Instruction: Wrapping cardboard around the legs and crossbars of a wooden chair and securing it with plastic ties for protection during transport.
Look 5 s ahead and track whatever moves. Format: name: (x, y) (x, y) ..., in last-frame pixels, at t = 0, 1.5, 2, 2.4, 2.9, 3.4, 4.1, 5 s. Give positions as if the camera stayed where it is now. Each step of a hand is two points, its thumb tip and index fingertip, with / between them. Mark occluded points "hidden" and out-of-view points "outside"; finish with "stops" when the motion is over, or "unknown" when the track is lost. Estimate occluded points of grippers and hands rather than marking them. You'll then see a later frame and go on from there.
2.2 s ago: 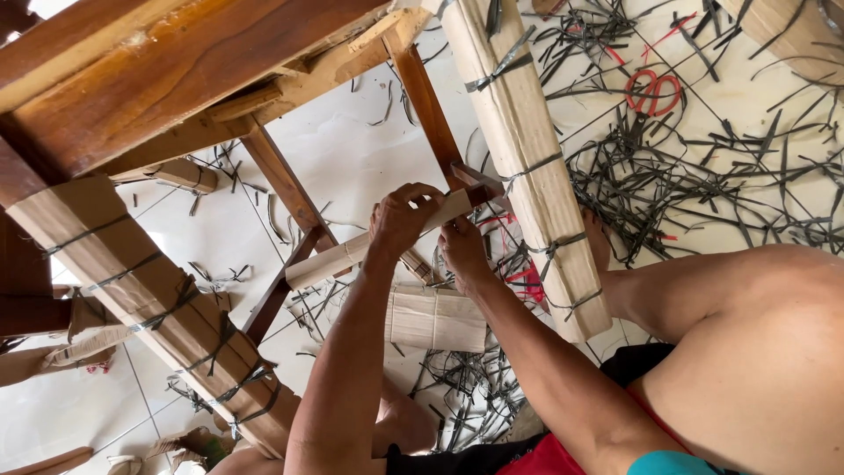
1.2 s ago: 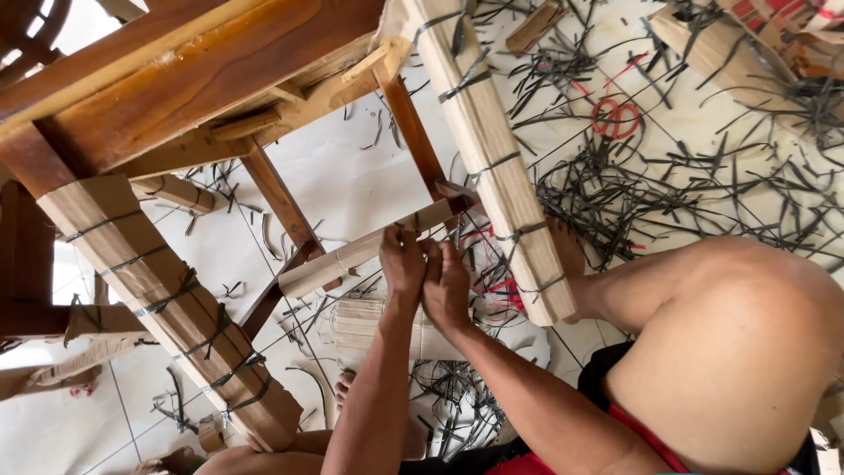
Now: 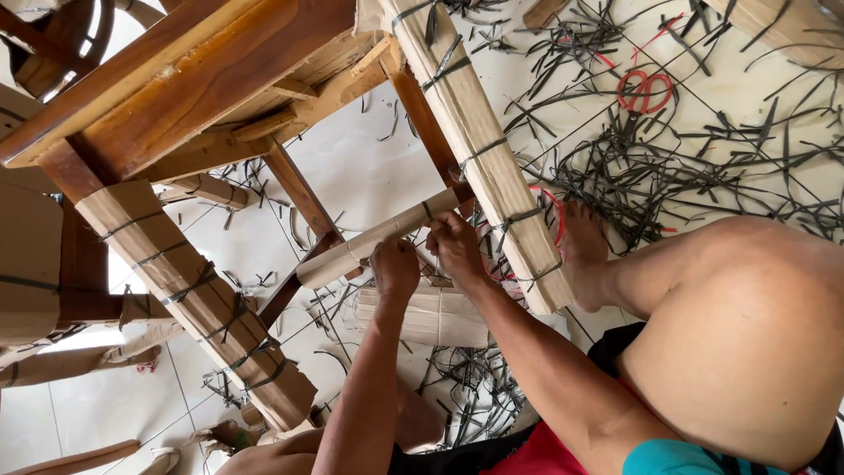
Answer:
dark plastic tie strip: (427, 219) (419, 221) (421, 222) (437, 217) (441, 215) (432, 212) (431, 209) (441, 206)
left hand: (408, 244)/(412, 252) (420, 231)/(419, 230) (421, 225)/(407, 200) (430, 222)/(435, 197) (426, 223)/(414, 232) (420, 187)/(419, 210) (419, 195)/(426, 200) (433, 218)/(441, 210)
right hand: (434, 225)/(425, 224) (434, 239)/(429, 232) (431, 217)/(426, 224) (451, 216)/(450, 223) (465, 218)/(457, 228) (447, 217)/(439, 226) (447, 216)/(439, 221) (446, 207)/(444, 215)

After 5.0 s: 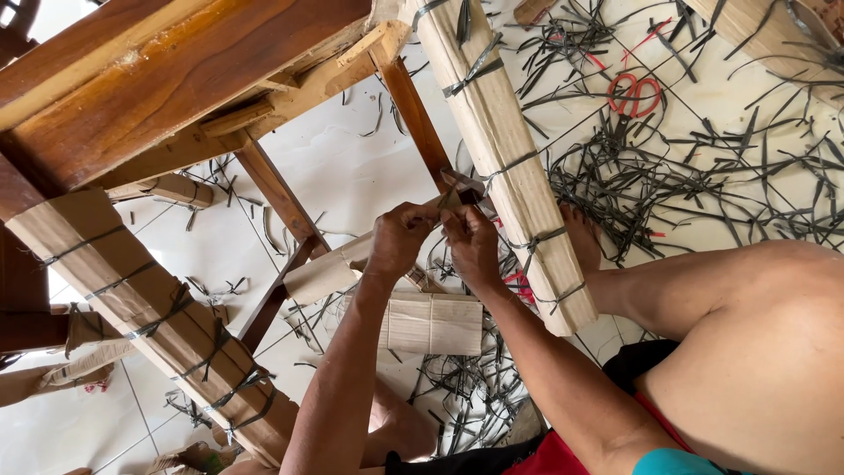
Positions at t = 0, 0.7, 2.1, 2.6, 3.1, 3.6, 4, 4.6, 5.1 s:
dark plastic tie strip: (438, 212) (439, 215) (426, 218) stops
dark plastic tie strip: hidden hidden hidden hidden hidden hidden (445, 279) (435, 288) (456, 244)
left hand: (428, 225)/(437, 216) (434, 225)/(436, 222) (424, 219)/(420, 210) (411, 226)/(401, 202) (416, 225)/(417, 229) (410, 219)/(408, 225) (436, 275)/(440, 277) (428, 284)/(443, 303) (352, 305)/(379, 298)
right hand: (445, 214)/(442, 223) (450, 217)/(445, 226) (430, 228)/(427, 217) (430, 226)/(423, 227) (436, 227)/(431, 229) (444, 250)/(444, 254) (452, 245)/(445, 252) (441, 250)/(439, 255) (458, 249)/(463, 243)

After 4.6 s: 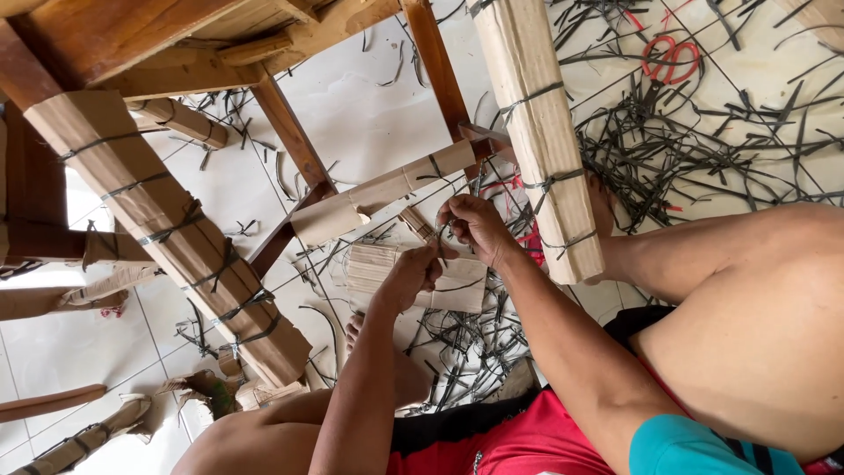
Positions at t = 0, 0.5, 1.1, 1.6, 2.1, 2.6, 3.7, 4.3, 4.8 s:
dark plastic tie strip: (440, 241) (464, 202) (383, 262) (317, 222) (297, 233) (314, 242) (333, 242) (324, 234) (308, 146)
left hand: (434, 238)/(447, 258) (356, 256)/(384, 251) (362, 245)/(384, 235) (329, 246)/(345, 237) (310, 250)/(322, 241) (320, 251)/(327, 252) (301, 252)/(315, 240) (304, 223)/(317, 241) (311, 224)/(324, 231)
right hand: (450, 203)/(447, 208) (466, 207)/(472, 202) (380, 277)/(375, 274) (332, 220)/(327, 203) (302, 230)/(323, 214) (308, 231)/(327, 222) (335, 236)/(335, 214) (328, 235)/(333, 216) (338, 152)/(343, 157)

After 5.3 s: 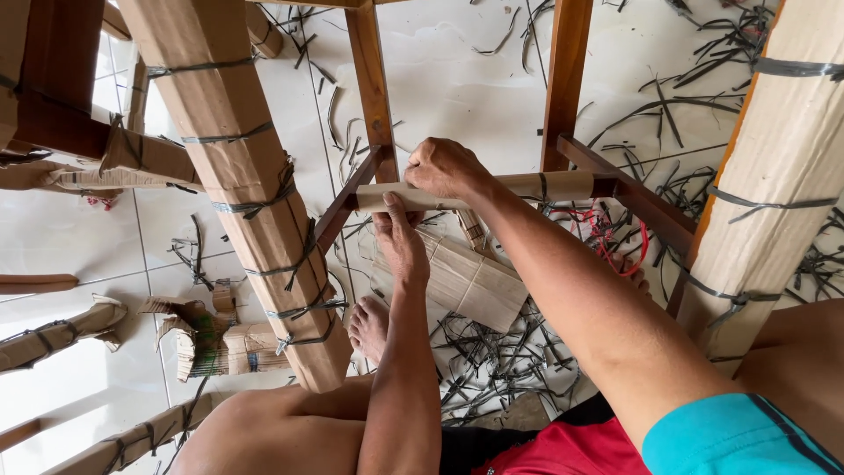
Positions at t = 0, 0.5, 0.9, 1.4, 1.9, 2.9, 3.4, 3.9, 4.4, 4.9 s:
dark plastic tie strip: (402, 158) (391, 188) (404, 201) (416, 205) (412, 203) (410, 209) (415, 214) (417, 205) (414, 205) (421, 204)
left hand: (384, 190)/(399, 197) (390, 191)/(403, 220) (397, 208)/(405, 219) (422, 207)/(428, 217) (417, 213)/(412, 216) (407, 212)/(402, 206) (384, 192)/(403, 213) (380, 174)/(394, 193) (383, 179)/(398, 205) (415, 214)/(417, 224)
right hand: (412, 176)/(409, 186) (393, 178)/(410, 183) (407, 212)/(417, 211) (425, 222)/(421, 228) (420, 220)/(408, 233) (422, 235)/(416, 239) (438, 236)/(433, 241) (429, 229)/(428, 236) (414, 229)/(418, 239) (457, 227)/(448, 220)

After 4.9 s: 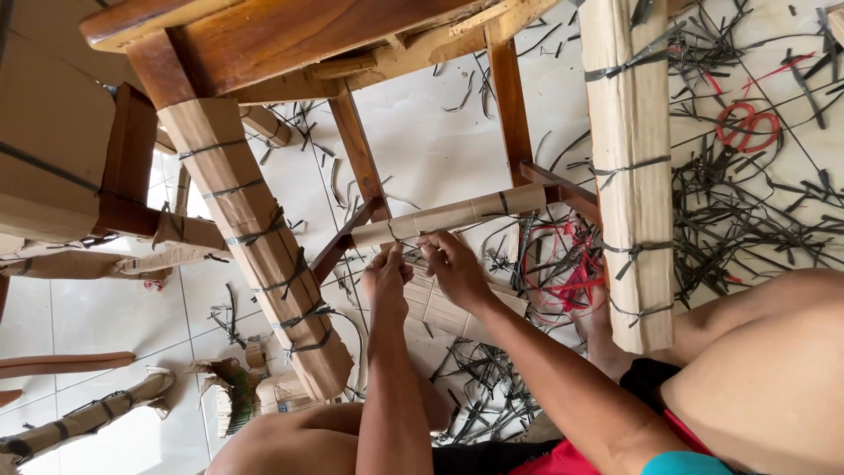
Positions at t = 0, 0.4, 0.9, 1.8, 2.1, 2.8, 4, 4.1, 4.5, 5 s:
left hand: (396, 246)/(401, 254) (394, 243)/(398, 246) (400, 248)/(404, 248) (393, 242)/(393, 248) (393, 245)/(393, 244) (392, 248)/(397, 250) (396, 258)/(404, 266) (398, 259)/(403, 265) (380, 256)/(388, 270) (370, 248)/(385, 255)
right hand: (428, 249)/(421, 245) (417, 261)/(416, 273) (399, 222)/(401, 236) (399, 245)/(401, 243) (400, 243)/(403, 243) (406, 235)/(406, 232) (400, 238)/(404, 240) (396, 231)/(400, 238) (387, 225)/(394, 229) (380, 213)/(381, 231)

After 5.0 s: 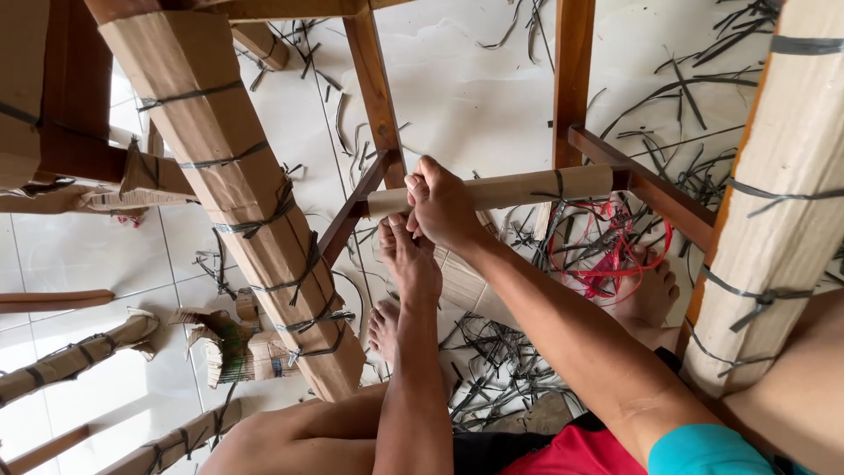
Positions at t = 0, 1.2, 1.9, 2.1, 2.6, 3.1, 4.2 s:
wooden chair with cardboard-wrapped legs: (442, 73) (442, 73) (442, 73) (477, 43) (467, 47) (447, 28) (520, 61)
dark plastic tie strip: (559, 186) (559, 186) (559, 186) (559, 186) (559, 186) (541, 192) (540, 208)
dark plastic tie strip: (411, 215) (445, 261) (445, 261) (445, 261) (445, 261) (394, 268) hidden
right hand: (408, 175)/(407, 197) outside outside (806, 153)/(814, 97) outside/(774, 122) outside/(755, 133) (830, 88)/(757, 124)

